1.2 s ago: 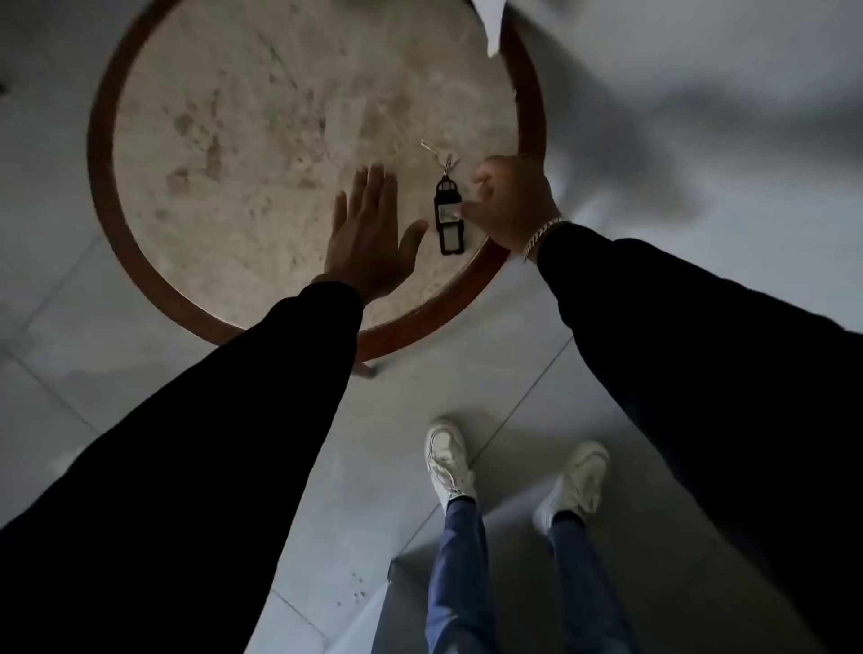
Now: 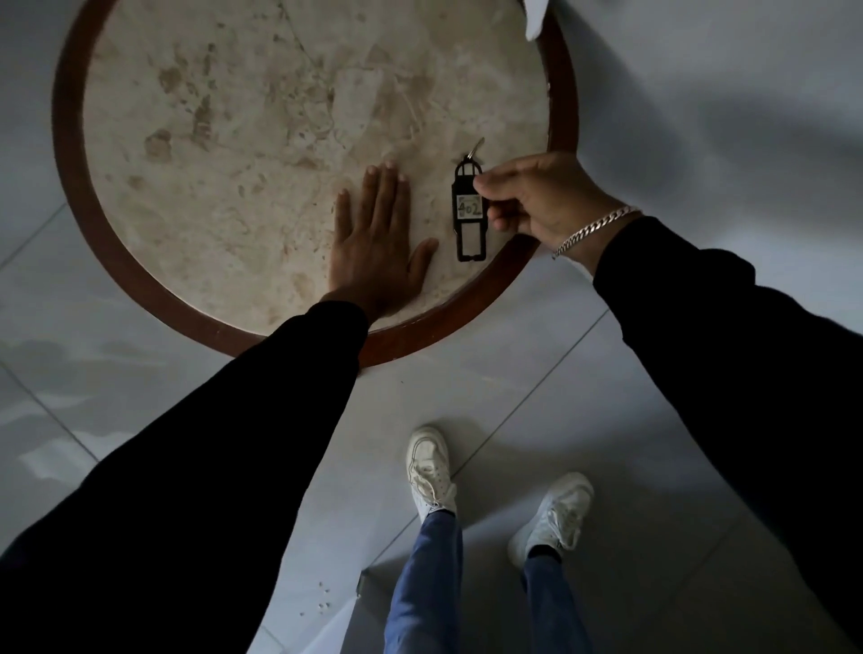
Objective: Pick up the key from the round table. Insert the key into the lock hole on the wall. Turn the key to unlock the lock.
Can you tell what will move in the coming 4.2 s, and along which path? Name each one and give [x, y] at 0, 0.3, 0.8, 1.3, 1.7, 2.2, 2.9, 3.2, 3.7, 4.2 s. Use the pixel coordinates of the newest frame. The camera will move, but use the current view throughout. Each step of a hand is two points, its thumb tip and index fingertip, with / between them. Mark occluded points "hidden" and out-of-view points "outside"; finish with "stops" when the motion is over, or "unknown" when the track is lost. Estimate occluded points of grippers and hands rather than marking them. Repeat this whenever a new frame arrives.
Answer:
keys with black tag: [469, 208] [564, 175] hidden hidden hidden hidden hidden hidden hidden hidden
left hand: [431, 236]/[395, 179] [489, 214]/[447, 140] unknown
right hand: [475, 189]/[476, 192] [571, 148]/[572, 145] unknown

